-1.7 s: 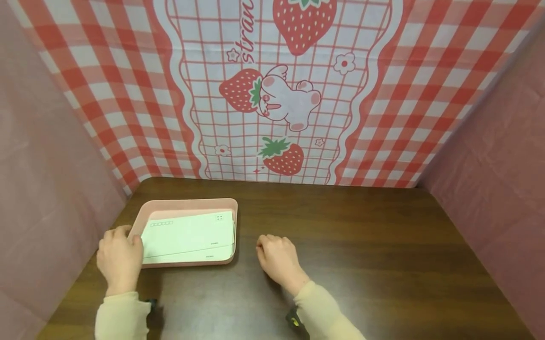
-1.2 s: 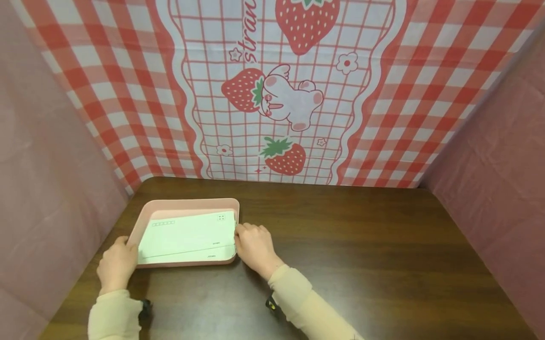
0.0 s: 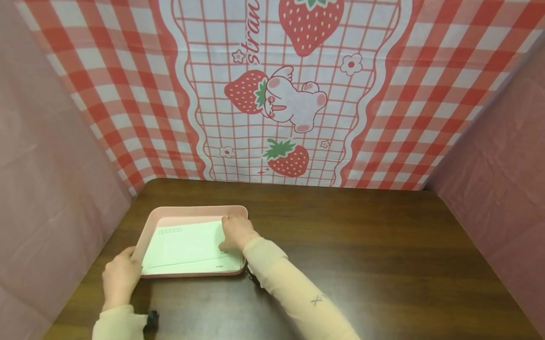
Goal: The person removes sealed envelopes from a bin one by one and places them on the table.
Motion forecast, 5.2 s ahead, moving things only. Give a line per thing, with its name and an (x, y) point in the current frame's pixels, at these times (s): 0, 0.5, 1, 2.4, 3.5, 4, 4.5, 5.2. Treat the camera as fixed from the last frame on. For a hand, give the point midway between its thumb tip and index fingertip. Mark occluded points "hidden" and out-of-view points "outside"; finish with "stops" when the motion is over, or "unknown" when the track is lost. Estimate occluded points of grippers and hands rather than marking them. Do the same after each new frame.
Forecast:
pale green envelope: (194, 244) (196, 248) (196, 248) (207, 240) (296, 201) (293, 212) (287, 213) (287, 215)
right hand: (229, 233) (230, 240) (231, 232) (248, 219) (334, 190) (327, 191) (322, 193) (322, 201)

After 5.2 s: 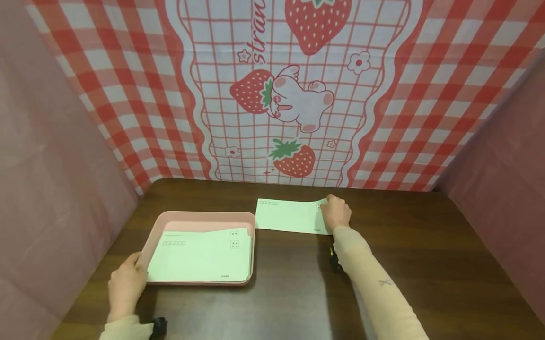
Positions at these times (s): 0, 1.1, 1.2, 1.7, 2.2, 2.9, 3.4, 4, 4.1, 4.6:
right hand: (328, 201) (326, 201) (322, 199) (267, 211) (240, 254) (244, 245) (244, 242) (242, 233) (238, 235) (240, 240)

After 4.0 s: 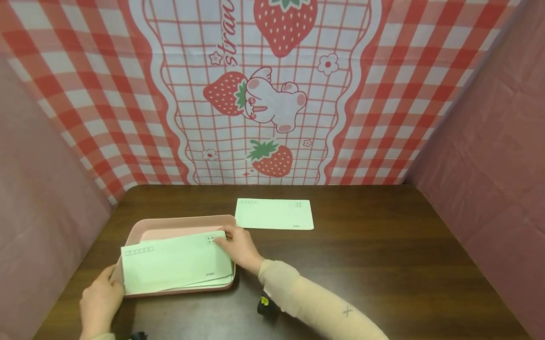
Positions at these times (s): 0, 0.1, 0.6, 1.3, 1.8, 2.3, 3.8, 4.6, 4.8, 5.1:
pale green envelope: (175, 263) (175, 262) (175, 263) (212, 229) (267, 199) (321, 193) (351, 211) stops
right hand: (221, 236) (218, 237) (219, 242) (260, 208) (312, 192) (362, 183) (394, 190) (391, 200) (389, 202) (386, 204)

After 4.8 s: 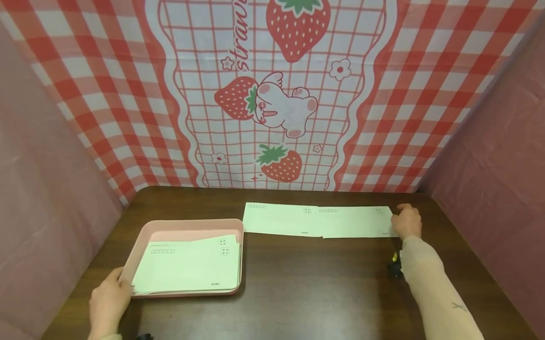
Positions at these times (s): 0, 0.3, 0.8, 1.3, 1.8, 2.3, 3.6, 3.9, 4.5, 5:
right hand: (401, 210) (398, 212) (361, 207) (304, 217) (251, 232) (229, 254) (227, 266) (227, 266) (224, 259) (230, 249)

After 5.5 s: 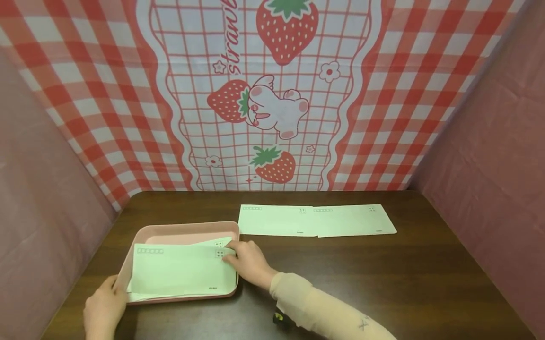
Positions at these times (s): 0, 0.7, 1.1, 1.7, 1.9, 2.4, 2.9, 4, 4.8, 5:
pale green envelope: (183, 269) (207, 243) (233, 237) (270, 223) (286, 225) (287, 242) (281, 251) stops
right hand: (229, 253) (244, 233) (273, 217) (314, 209) (326, 209) (325, 222) (321, 228) (317, 237) (275, 229) (238, 234)

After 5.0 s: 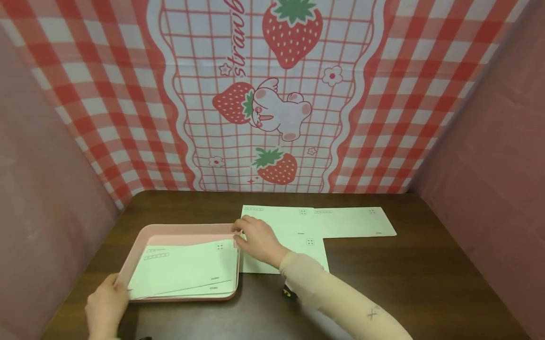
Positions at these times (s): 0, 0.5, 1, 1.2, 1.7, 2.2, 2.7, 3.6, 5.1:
pale green envelope: (183, 268) (182, 269) (182, 269) (182, 269) (180, 267) (179, 266) (177, 267) (192, 248) (332, 230)
right hand: (241, 233) (217, 265) (221, 259) (222, 260) (220, 258) (221, 242) (226, 245) (240, 224) (369, 205)

